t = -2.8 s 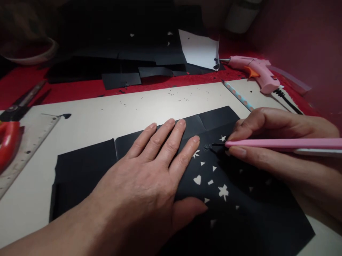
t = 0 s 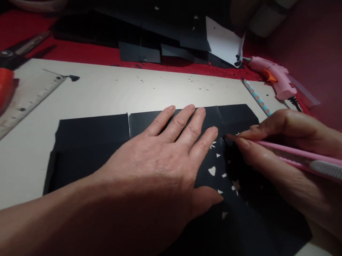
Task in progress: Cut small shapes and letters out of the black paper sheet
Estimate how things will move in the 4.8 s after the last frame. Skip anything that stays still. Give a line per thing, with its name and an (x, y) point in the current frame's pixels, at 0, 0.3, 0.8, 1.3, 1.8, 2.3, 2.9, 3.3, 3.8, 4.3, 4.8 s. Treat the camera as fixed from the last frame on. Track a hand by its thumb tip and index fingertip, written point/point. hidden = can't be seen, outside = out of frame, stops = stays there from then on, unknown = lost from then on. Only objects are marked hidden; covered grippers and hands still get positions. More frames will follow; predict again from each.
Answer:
pink craft knife: (291, 156) (291, 160) (291, 161) (297, 157) (298, 155) (297, 155) (298, 159) (305, 148) (308, 151) (305, 153) (302, 153)
left hand: (215, 184)/(215, 127) (214, 183)/(214, 127) (216, 184)/(215, 128) (215, 184)/(214, 128) (212, 186)/(213, 128) (213, 186)/(213, 129) (214, 187)/(213, 128) (212, 186)/(214, 129) (214, 182)/(213, 128) (222, 178)/(213, 130) (212, 185)/(213, 129)
right hand: (236, 140)/(246, 148) (237, 142)/(247, 144) (238, 143)/(247, 147) (242, 142)/(249, 145) (239, 142)/(248, 144) (242, 142)/(249, 147) (247, 145)/(250, 149) (248, 136)/(256, 141) (247, 141)/(254, 146) (243, 141)/(249, 143) (243, 143)/(249, 145)

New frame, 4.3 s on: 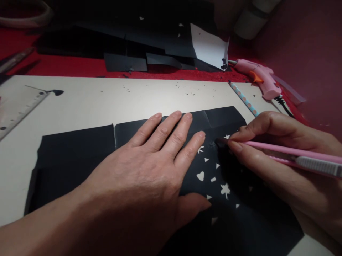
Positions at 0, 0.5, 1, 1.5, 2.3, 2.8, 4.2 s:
left hand: (211, 184)/(202, 134) (202, 191)/(202, 133) stops
right hand: (231, 144)/(235, 146) (230, 146)/(236, 148) (236, 146)/(246, 143) (232, 147)/(239, 147) (233, 143)/(236, 144) (233, 146)/(238, 148) (235, 144)/(240, 145)

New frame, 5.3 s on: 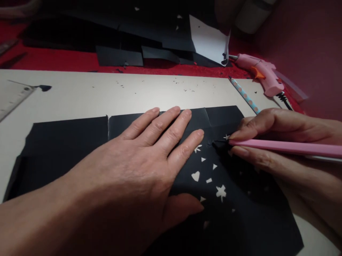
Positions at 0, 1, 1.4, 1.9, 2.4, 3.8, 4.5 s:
pink craft knife: (286, 147) (288, 148) (287, 148) (286, 148) (288, 143) hidden outside
black paper sheet with cut-out shapes: (197, 188) (197, 188) (197, 188) (197, 188) (197, 188) (193, 221) (197, 227)
left hand: (197, 196)/(201, 132) (195, 198)/(201, 131) (197, 198)/(202, 131) (196, 196)/(201, 130) (200, 199)/(203, 131) (199, 185)/(198, 118) (200, 187)/(210, 142)
right hand: (241, 140)/(239, 130) (230, 149)/(235, 144) (229, 148)/(234, 144) (235, 145)/(241, 145) (230, 137)/(237, 144) (274, 92)/(255, 76) (261, 114)/(270, 66)

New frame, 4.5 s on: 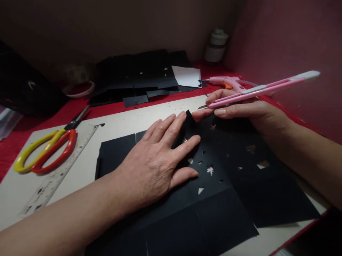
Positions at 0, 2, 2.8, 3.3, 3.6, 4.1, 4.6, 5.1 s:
pink craft knife: (259, 90) (249, 156) (241, 158) (239, 160) (240, 162) (239, 162) (242, 155) (243, 153)
black paper sheet with cut-out shapes: (193, 190) (175, 200) (176, 196) stops
left hand: (195, 168)/(196, 137) (177, 146)/(171, 150) (176, 145)/(170, 149) (176, 145)/(170, 149) (176, 144)/(172, 149) (178, 145)/(171, 149) (176, 144)/(171, 149) (178, 146)/(170, 149)
right hand: (212, 112)/(215, 86) (210, 152)/(211, 156) (199, 151)/(203, 154) (202, 155)/(204, 158) (203, 155)/(204, 161) (202, 157)/(203, 162) (210, 151)/(209, 155) (214, 155)/(217, 151)

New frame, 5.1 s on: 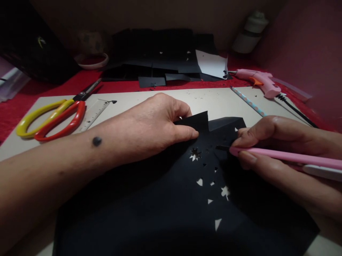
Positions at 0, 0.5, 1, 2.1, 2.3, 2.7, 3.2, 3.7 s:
pink craft knife: (289, 159) (293, 153) (294, 152) (290, 156) (282, 163) (279, 163) (275, 164) (280, 156)
left hand: (199, 138)/(187, 140) (198, 138)/(189, 140) (203, 137)/(191, 141) (201, 139)/(193, 140) stops
right hand: (243, 156)/(246, 151) (240, 142)/(243, 153) (238, 141)/(240, 152) (235, 146)/(238, 159) (233, 152)/(234, 163) (228, 153)/(230, 163) (226, 153)/(228, 163) (235, 149)/(237, 160)

